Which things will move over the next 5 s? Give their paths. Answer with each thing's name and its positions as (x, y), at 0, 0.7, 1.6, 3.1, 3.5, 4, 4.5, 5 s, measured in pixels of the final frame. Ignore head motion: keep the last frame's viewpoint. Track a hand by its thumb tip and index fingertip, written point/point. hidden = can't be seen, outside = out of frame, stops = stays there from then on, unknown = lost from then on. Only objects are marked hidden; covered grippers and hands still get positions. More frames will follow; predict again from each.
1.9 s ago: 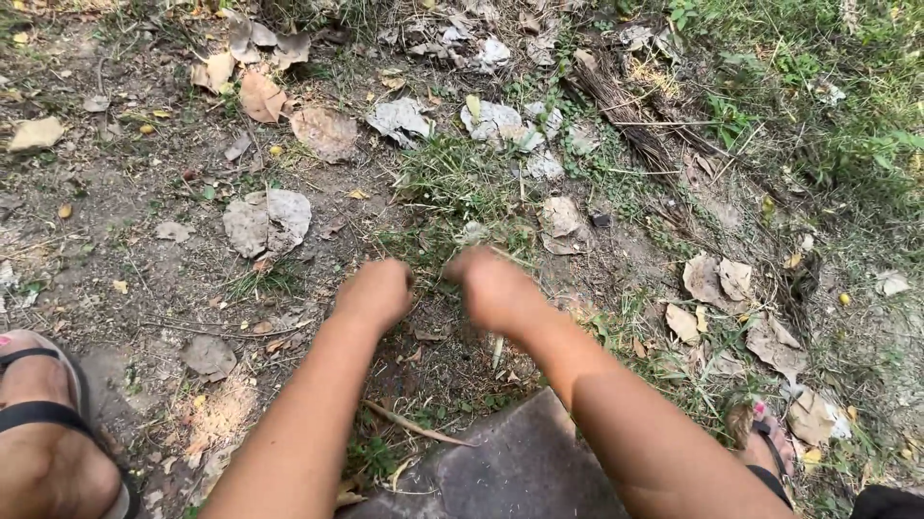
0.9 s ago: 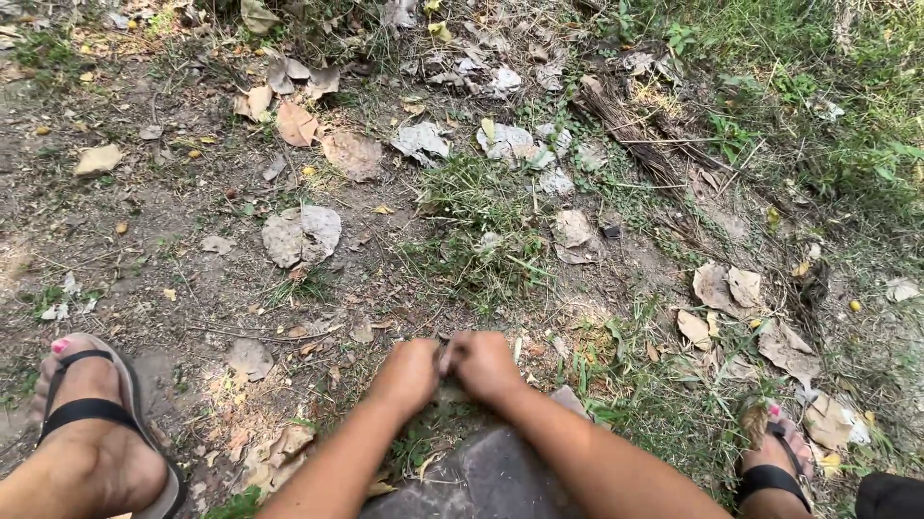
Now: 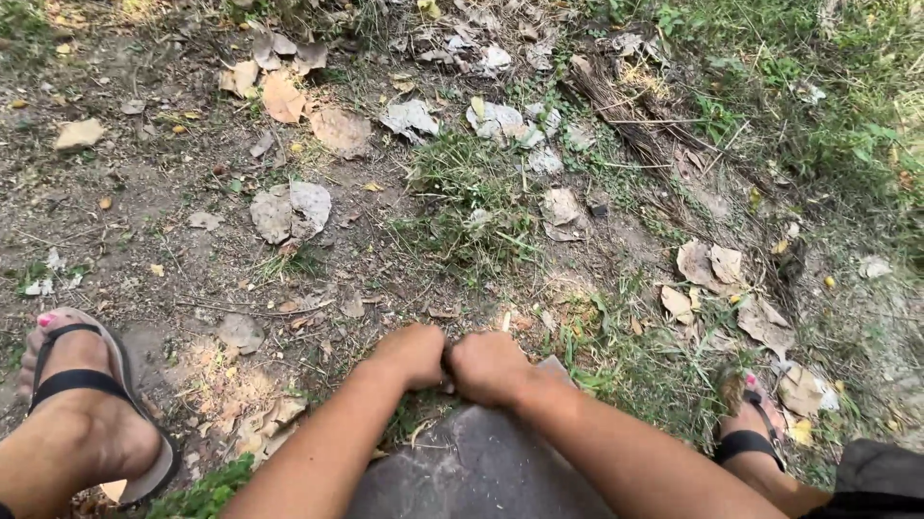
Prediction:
small tuft of grass and dry bits: (448, 366) (457, 289) (482, 204) hidden hidden hidden hidden hidden
handful of green weeds with roots: hidden hidden hidden (428, 321) (400, 413) (418, 352) (431, 302) (427, 311)
left hand: (444, 387)/(434, 365) (448, 296)/(449, 293) (472, 162)/(444, 165) (428, 333)/(433, 314) (392, 444)/(383, 414) (408, 357)/(408, 355) (422, 310)/(419, 303) (423, 339)/(425, 341)
right hand: (454, 383)/(470, 370) (467, 289)/(471, 290) (476, 214)/(491, 172) (428, 311)/(427, 326) (409, 433)/(412, 416) (411, 364)/(418, 359) (424, 309)/(436, 315) (434, 315)/(429, 315)

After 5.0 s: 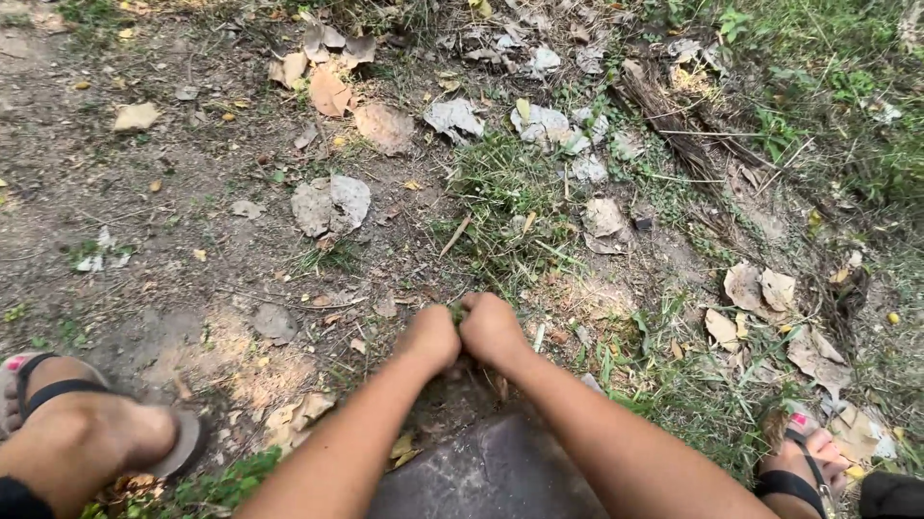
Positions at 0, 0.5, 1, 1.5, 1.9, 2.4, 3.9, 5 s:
handful of green weeds with roots: (458, 313) (500, 209) (477, 221) hidden hidden hidden hidden hidden
bunch of leafy green weeds: hidden hidden hidden hidden (374, 416) (364, 423) (388, 361) (388, 343)
left hand: (452, 342)/(453, 343) (503, 222)/(498, 212) (441, 266)/(444, 257) (407, 326)/(413, 314) (363, 354)/(368, 347) (340, 459)/(340, 437) (365, 378)/(374, 377) (366, 346)/(370, 347)
right hand: (465, 319)/(459, 318) (512, 201)/(505, 206) (482, 270)/(467, 264) (473, 255)/(466, 254) (435, 342)/(421, 327) (381, 449)/(383, 426) (384, 377)/(379, 383) (400, 348)/(397, 347)

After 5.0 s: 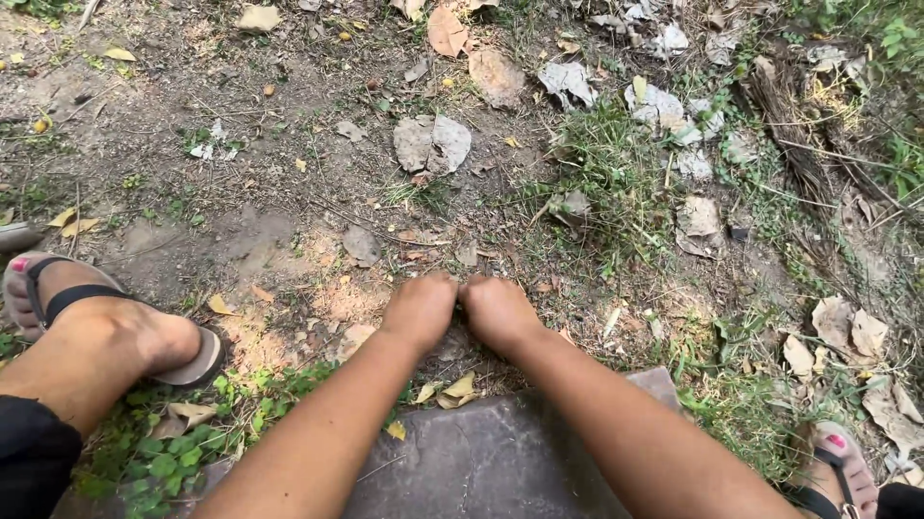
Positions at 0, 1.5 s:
bunch of leafy green weeds: (461, 297) (519, 240)
left hand: (443, 295)/(444, 296) (426, 319)/(402, 310)
right hand: (474, 304)/(470, 303) (508, 241)/(503, 246)

